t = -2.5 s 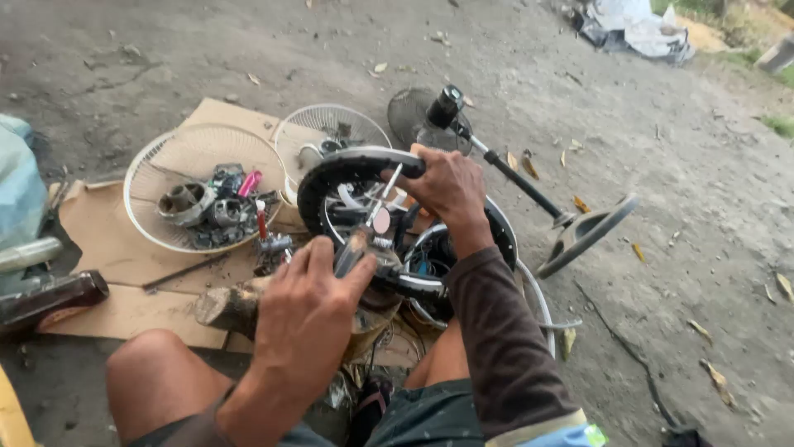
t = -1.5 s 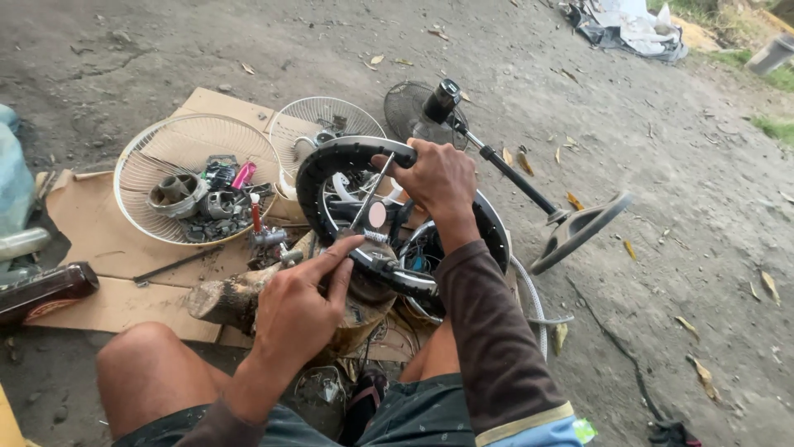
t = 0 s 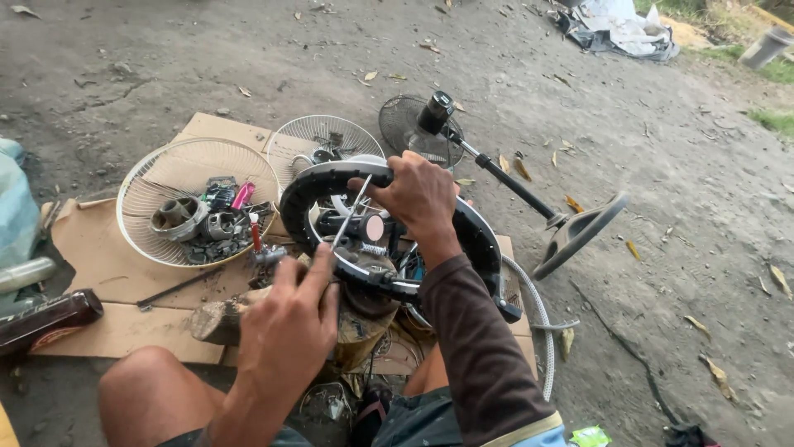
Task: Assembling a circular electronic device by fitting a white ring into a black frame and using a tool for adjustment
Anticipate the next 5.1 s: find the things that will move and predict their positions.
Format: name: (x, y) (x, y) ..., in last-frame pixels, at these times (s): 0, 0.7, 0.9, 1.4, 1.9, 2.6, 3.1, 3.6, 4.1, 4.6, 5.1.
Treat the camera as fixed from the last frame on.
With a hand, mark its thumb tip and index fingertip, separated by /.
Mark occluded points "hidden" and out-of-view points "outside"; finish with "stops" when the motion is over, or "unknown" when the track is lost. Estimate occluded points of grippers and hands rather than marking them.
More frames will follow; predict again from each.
black ring light frame: (391, 232) (389, 232) (388, 233) (387, 234) (389, 236) (408, 255) (417, 222) (414, 227) (417, 235) (409, 234) (400, 228)
white plastic diffuser ring: (391, 227) (389, 227) (390, 229) (389, 229) (391, 230) (414, 247) (430, 216) (429, 224) (437, 228) (424, 232) (413, 227)
black-handled screwdriver: (336, 241) (323, 249) (325, 249) (322, 253) (331, 258) (313, 261) (425, 202) (433, 200) (435, 197) (421, 229) (398, 221)
left hand: (330, 286)/(328, 243) (297, 271)/(294, 282) (339, 285)/(294, 259) (337, 287)/(293, 264) (338, 278)/(312, 271) (335, 275)/(314, 274) (429, 240)/(415, 213) (431, 237)/(419, 223) (435, 226)/(421, 229) (443, 233)/(418, 241) (412, 225)/(402, 237)
right hand: (346, 189)/(400, 183) (344, 191)/(395, 175) (345, 189)/(395, 177) (342, 191)/(395, 181) (346, 193)/(396, 183) (433, 173)/(420, 201) (429, 208)/(418, 216) (443, 221)/(421, 232) (440, 215)/(419, 229) (447, 219)/(432, 235) (414, 209)/(399, 210)

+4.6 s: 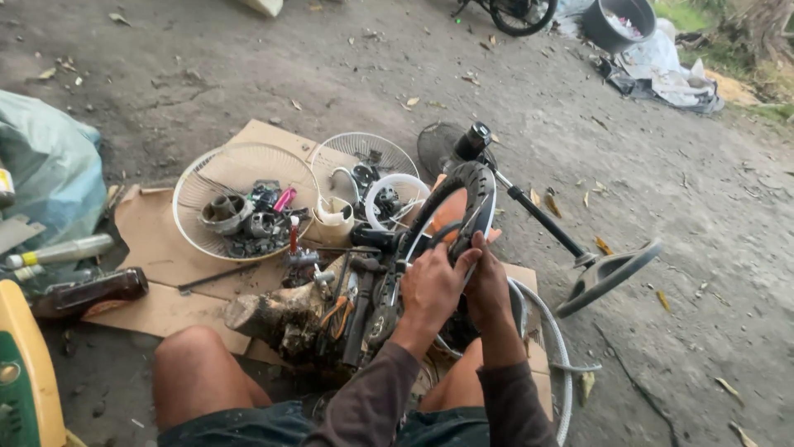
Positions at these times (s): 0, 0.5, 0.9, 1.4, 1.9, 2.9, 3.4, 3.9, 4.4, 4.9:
black ring light frame: (444, 246) (437, 239) (436, 236) (439, 237) (421, 231) (407, 267) (400, 273) (331, 235) (303, 261) (280, 242)
white plastic diffuser ring: (459, 246) (449, 240) (443, 241) (446, 248) (433, 233) (435, 269) (446, 278) (420, 244) (520, 220) (569, 213)
black-handled screwdriver: (457, 242) (435, 233) (427, 224) (430, 225) (411, 215) hidden hidden (256, 205) (219, 234) (182, 263)
left hand: (479, 248)/(451, 254) (449, 238)/(437, 248) (442, 227)/(421, 246) (452, 239)/(420, 247) (429, 219)/(405, 218) (377, 241)/(359, 236) (361, 243)/(344, 248) (265, 220)/(255, 229) (220, 254)/(217, 282) (200, 255)/(202, 279)
right hand: (482, 236)/(465, 250) (454, 221)/(438, 222) (447, 237)/(445, 238) (452, 246)/(439, 246) (427, 246)/(423, 223) (382, 283)/(387, 267) (403, 294)/(410, 288) (441, 262)/(451, 261) (612, 282)/(587, 283) (653, 308)/(636, 299)

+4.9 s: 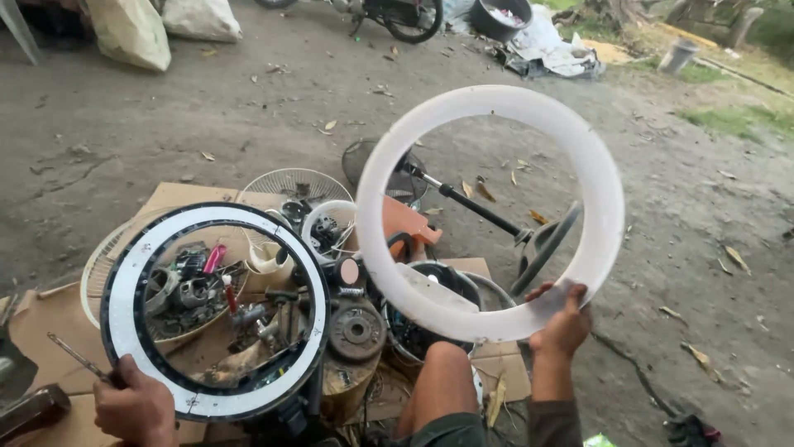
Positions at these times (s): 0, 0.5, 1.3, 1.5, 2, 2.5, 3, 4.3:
black ring light frame: (213, 312) (206, 308) (207, 304) (217, 298) (198, 301) (200, 296) (280, 291) (312, 270)
white plastic diffuser ring: (490, 214) (430, 287) (440, 249) (432, 228) (402, 223) (340, 207) stops
black-handled screwdriver: (97, 370) (83, 390) (83, 400) (85, 397) (75, 411) (79, 411) (151, 365) (218, 338)
left hand: (119, 354)/(127, 379) (116, 375)/(120, 390) (112, 379)/(120, 388) (120, 380)/(126, 383) (108, 388)/(112, 389) (104, 390)/(116, 395) (175, 360)/(185, 365) (239, 360)/(234, 352)
right hand: (585, 283)/(570, 278) (507, 306)/(506, 309) (495, 295)/(501, 289) (473, 288)/(479, 284) (427, 254)/(430, 253) (374, 318)/(368, 318) (396, 304)/(381, 318) (422, 306)/(413, 301)

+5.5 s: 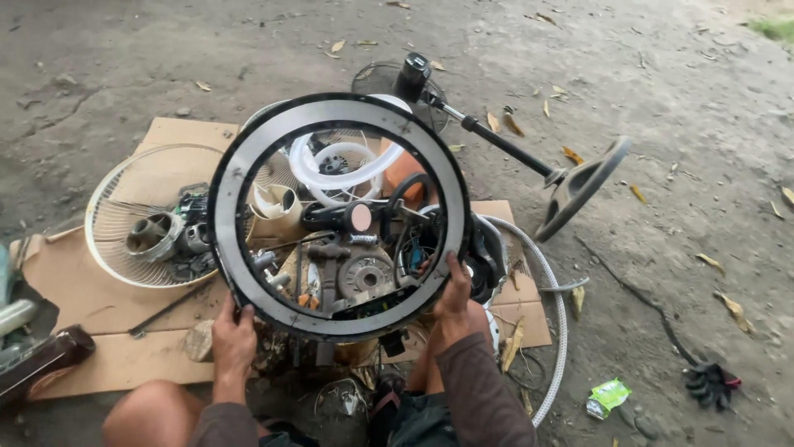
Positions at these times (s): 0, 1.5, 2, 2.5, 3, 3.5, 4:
black ring light frame: (340, 217) (367, 213) (376, 215) (370, 225) stops
black-handled screwdriver: (236, 298) (272, 279) (267, 280) (269, 290) (279, 276) (295, 291) (320, 283)
left hand: (249, 310)/(240, 288) (287, 302)/(267, 275) (284, 299)/(262, 278) (294, 305)/(270, 280) (287, 304)/(267, 284) (302, 312)/(283, 290) (324, 313)/(309, 287)
right hand: (451, 254)/(440, 253) (403, 170)/(422, 181) (446, 222)/(470, 181) (396, 173)/(391, 145) (385, 182)/(374, 151) (360, 174)/(389, 177) (360, 178)/(388, 174)

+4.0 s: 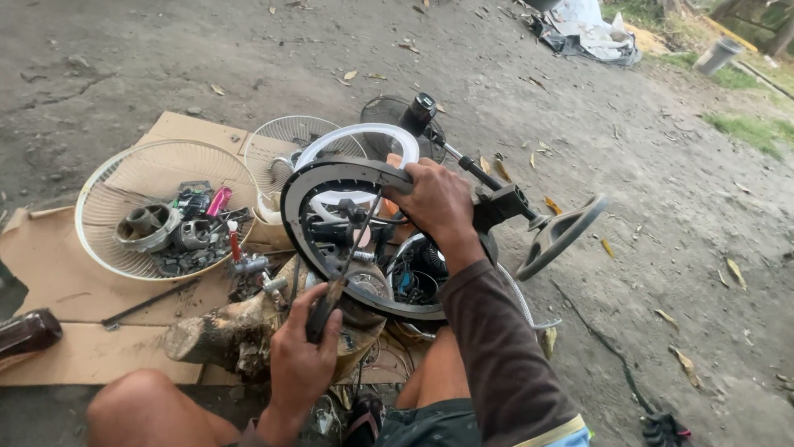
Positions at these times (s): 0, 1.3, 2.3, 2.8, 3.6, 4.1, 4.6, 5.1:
black ring light frame: (385, 241) (384, 239) (383, 241) (387, 238) (393, 229) (386, 224) (382, 234) (382, 230)
black-handled screwdriver: (337, 283) (346, 277) (347, 274) (341, 268) (317, 321) (342, 355) (332, 336) (341, 344)
left hand: (337, 312)/(326, 285) (344, 323)/(347, 288) (343, 309)/(332, 275) (334, 303)/(324, 267) (333, 347)/(319, 322) (353, 396)/(339, 354) (341, 367)/(334, 334) (297, 326)/(291, 326)
right hand: (384, 191)/(409, 191) (377, 192)/(403, 183) (380, 195)/(409, 193) (384, 186)/(412, 180) (389, 179)/(417, 175) (393, 177)/(414, 170) (383, 183)/(407, 177) (385, 183)/(409, 172)

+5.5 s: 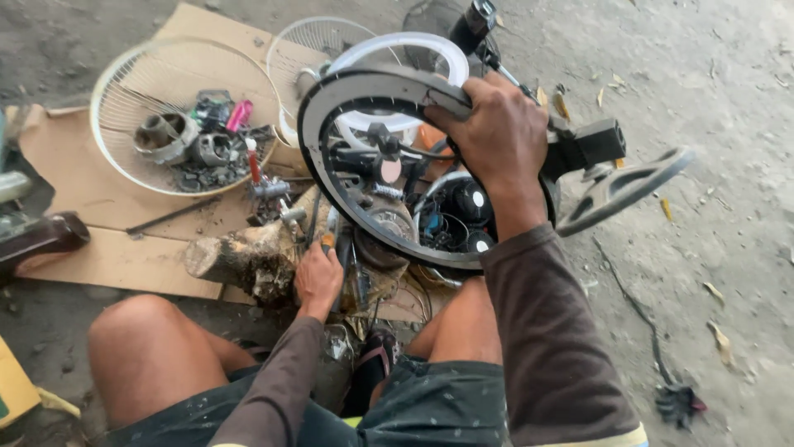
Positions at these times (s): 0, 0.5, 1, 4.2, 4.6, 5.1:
black ring light frame: (422, 168) (420, 169) (415, 169) (427, 203) (427, 197) (428, 195)
orange-handled pliers: (326, 243) (355, 256) (357, 263) (357, 263) hidden hidden
flat steel knife: hidden (329, 245) (324, 250) (326, 242) (398, 216) (396, 207)
left hand: (332, 253)/(324, 250) (351, 251)/(348, 254) (316, 276)/(310, 274) (309, 282)/(315, 256) (388, 267)/(387, 225) (385, 256)/(389, 210)
right hand: (428, 112)/(462, 103) (426, 109)/(459, 98) (421, 109)/(458, 100) (442, 149)/(457, 135) (442, 140)/(458, 135) (444, 140)/(457, 127)

